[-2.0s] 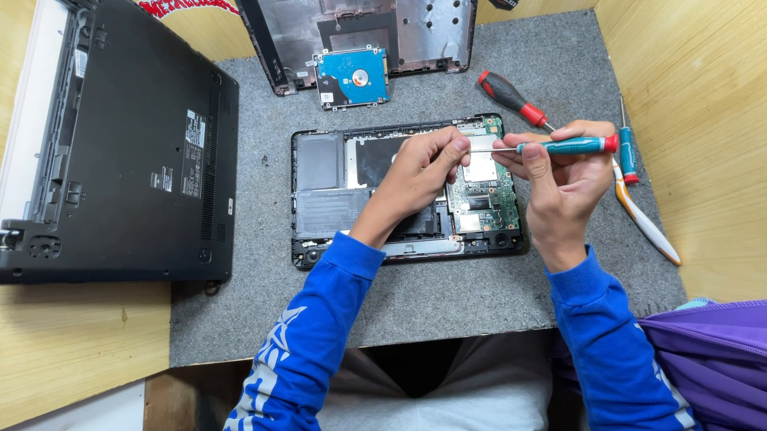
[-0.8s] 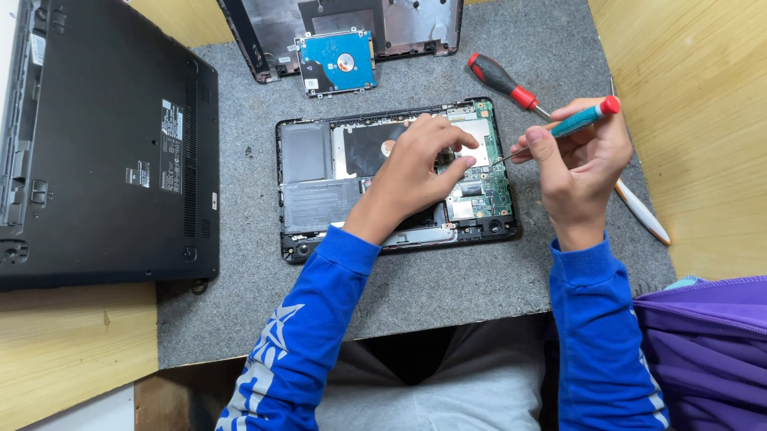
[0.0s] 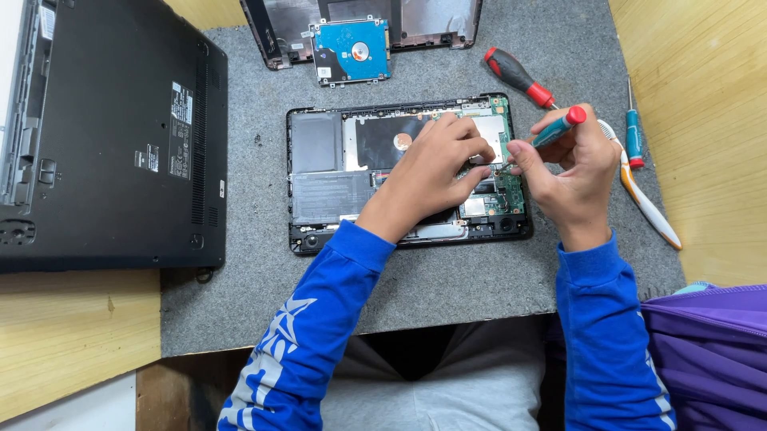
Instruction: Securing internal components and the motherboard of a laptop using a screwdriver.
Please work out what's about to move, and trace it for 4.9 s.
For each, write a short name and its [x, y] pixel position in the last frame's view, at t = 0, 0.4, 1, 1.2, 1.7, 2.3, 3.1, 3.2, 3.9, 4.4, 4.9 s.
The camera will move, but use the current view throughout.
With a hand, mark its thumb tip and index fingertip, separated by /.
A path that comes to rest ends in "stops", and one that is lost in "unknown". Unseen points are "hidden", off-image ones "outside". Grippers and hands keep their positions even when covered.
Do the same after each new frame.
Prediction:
teal precision screwdriver with red cap: [550, 133] [535, 135] [539, 133] [536, 129] [547, 136] [526, 126] [534, 139] [529, 136] [569, 125] [565, 119] [569, 116]
left hand: [489, 170]/[488, 163] [504, 167]/[499, 162] [508, 169]/[509, 165] [506, 166]/[508, 168] [515, 168]/[509, 164] [504, 161]/[502, 160] [510, 168]/[504, 171] [510, 168]/[499, 168] [479, 130]/[483, 103] [258, 136]/[255, 129] [253, 141]/[251, 141]
right hand: [512, 138]/[538, 132] [499, 139]/[533, 137] [511, 143]/[545, 132] [511, 145]/[519, 122] [512, 145]/[547, 131] [514, 146]/[521, 108] [518, 161]/[519, 116] [518, 152]/[518, 122] [528, 130]/[550, 127] [533, 118]/[551, 123] [538, 112]/[553, 118]

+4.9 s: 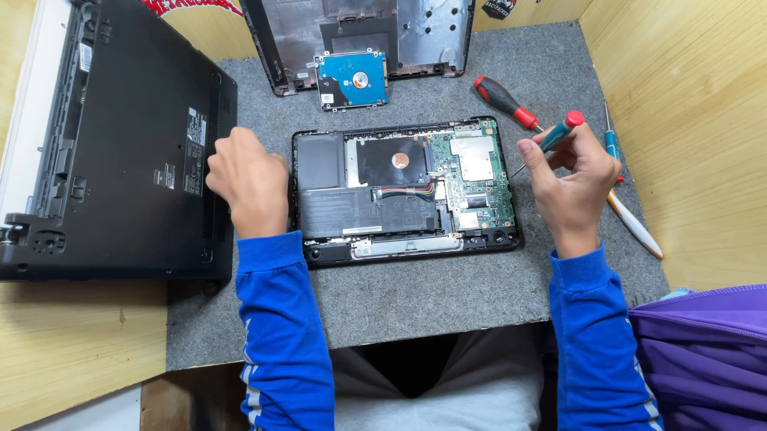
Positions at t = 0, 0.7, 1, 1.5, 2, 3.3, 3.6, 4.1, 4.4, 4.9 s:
teal precision screwdriver with red cap: [552, 136] [540, 144] [543, 143] [578, 141] [560, 123] [561, 155] [606, 192] [571, 188] [563, 192] [551, 196]
left hand: [260, 162]/[258, 162] [254, 148]/[253, 156] [246, 148]/[242, 150] [317, 107]/[323, 102] [440, 122]/[445, 135] [432, 123]/[454, 126] [487, 184]/[481, 173] [489, 215]/[489, 197] [489, 215]/[490, 199] [517, 222]/[515, 220]
right hand: [525, 134]/[539, 138] [519, 143]/[533, 151] [520, 141]/[535, 150] [551, 127]/[544, 135] [544, 116]/[547, 115] [539, 145]/[549, 143] [585, 181]/[589, 183] [542, 184]/[549, 188] [532, 187]/[543, 192] [513, 195]/[534, 200]

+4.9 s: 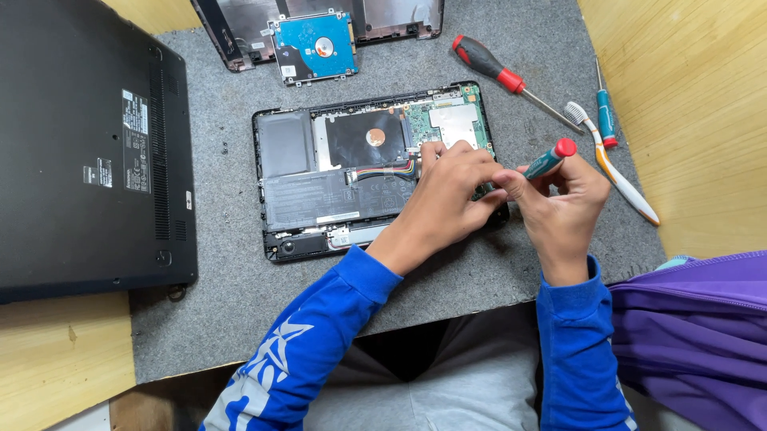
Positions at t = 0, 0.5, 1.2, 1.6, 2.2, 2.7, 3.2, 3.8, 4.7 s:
teal precision screwdriver with red cap: [541, 165] [546, 163] [534, 165] [535, 169] [540, 162] [543, 183] [554, 159] [548, 165] [560, 175]
left hand: [505, 195]/[503, 193] [510, 197]/[513, 187] [507, 192]/[506, 194] [509, 195]/[509, 195] [515, 188]/[516, 183] [516, 188]/[525, 183] [494, 167]/[518, 161] [509, 192]/[526, 179] [517, 203]/[524, 193]
right hand: [500, 167]/[523, 170] [514, 170]/[549, 157] [517, 174]/[527, 139] [511, 179]/[530, 145] [520, 177]/[528, 151] [511, 177]/[506, 161] [533, 156]/[538, 151] [517, 163]/[540, 161] [520, 185]/[567, 179]

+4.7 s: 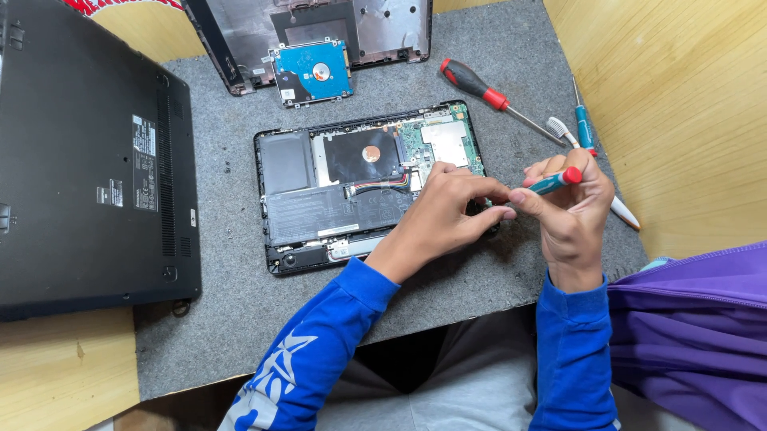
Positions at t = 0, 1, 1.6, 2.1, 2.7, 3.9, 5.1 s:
teal precision screwdriver with red cap: [545, 184] [540, 170] [506, 72] [515, 82] [515, 83] [490, 126] [448, 165]
left hand: [507, 212]/[513, 202] [490, 203]/[496, 207] [221, 179]/[227, 167] [229, 170]/[224, 157] [208, 145]/[209, 151] [401, 110]/[379, 108] [392, 105]/[386, 106]
right hand: [509, 195]/[552, 189] [506, 177]/[521, 176] [483, 74]/[485, 77] [494, 85]/[498, 90] [492, 86]/[497, 94] [453, 121]/[476, 115] [417, 148]/[431, 157]

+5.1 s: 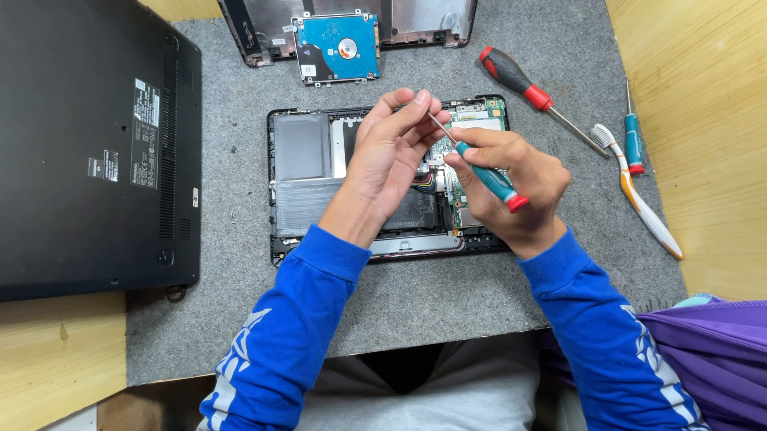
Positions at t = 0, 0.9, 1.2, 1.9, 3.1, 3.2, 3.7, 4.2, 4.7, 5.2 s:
teal precision screwdriver with red cap: [483, 171] [479, 169] [477, 167] [547, 124] [558, 109] [556, 111] [546, 118] [516, 133] [504, 142] [558, 115]
left hand: [423, 94]/[414, 93] [423, 95]/[414, 94] [425, 96]/[415, 95] [452, 117]/[463, 91] [457, 134]/[465, 112] [459, 132]/[466, 115] [454, 131]/[461, 121] [432, 135]/[438, 131] [434, 142]/[435, 138] [446, 152]/[456, 135]
right hand: [450, 148]/[465, 160] [449, 146]/[460, 159] [450, 142]/[459, 156] [511, 106]/[526, 116] [523, 95]/[539, 101] [518, 99]/[532, 105] [502, 108]/[519, 114] [473, 152]/[486, 143] [467, 162]/[477, 156] [516, 112]/[528, 116]

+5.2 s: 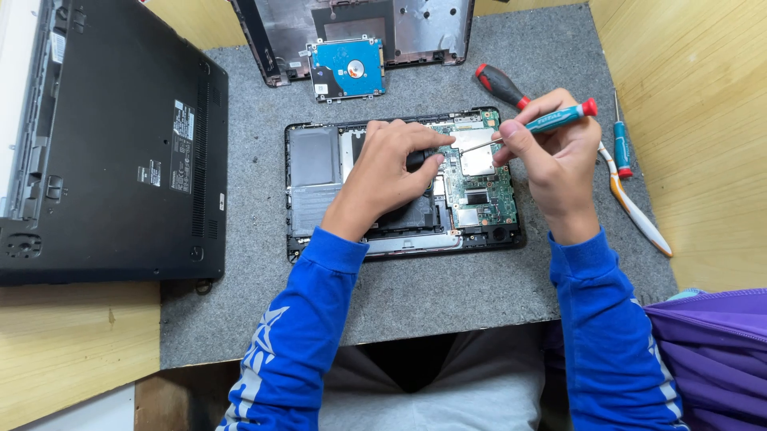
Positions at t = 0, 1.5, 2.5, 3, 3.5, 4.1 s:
teal precision screwdriver with red cap: [541, 125] [526, 125] [525, 123] [526, 125] [512, 142] [491, 153]
left hand: [443, 159]/[453, 144] [455, 145]/[457, 141] [451, 148]/[457, 143] [453, 153]/[457, 144] [445, 165]/[452, 152] [447, 170]/[450, 159]
right hand: [503, 122]/[515, 126] [491, 118]/[503, 123] [496, 115]/[508, 121] [491, 120]/[508, 120] [473, 153]/[484, 154] [459, 165]/[469, 164]

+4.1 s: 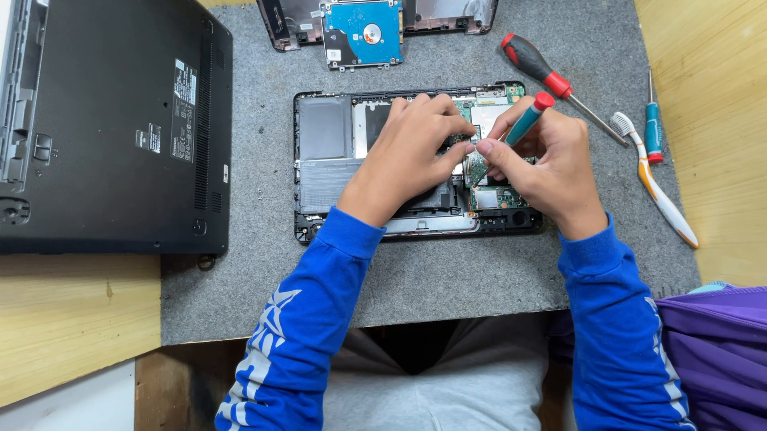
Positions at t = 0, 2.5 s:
left hand: [467, 147]/[471, 136] [306, 349]/[324, 347]
right hand: [483, 141]/[494, 141] [478, 148]/[496, 163]

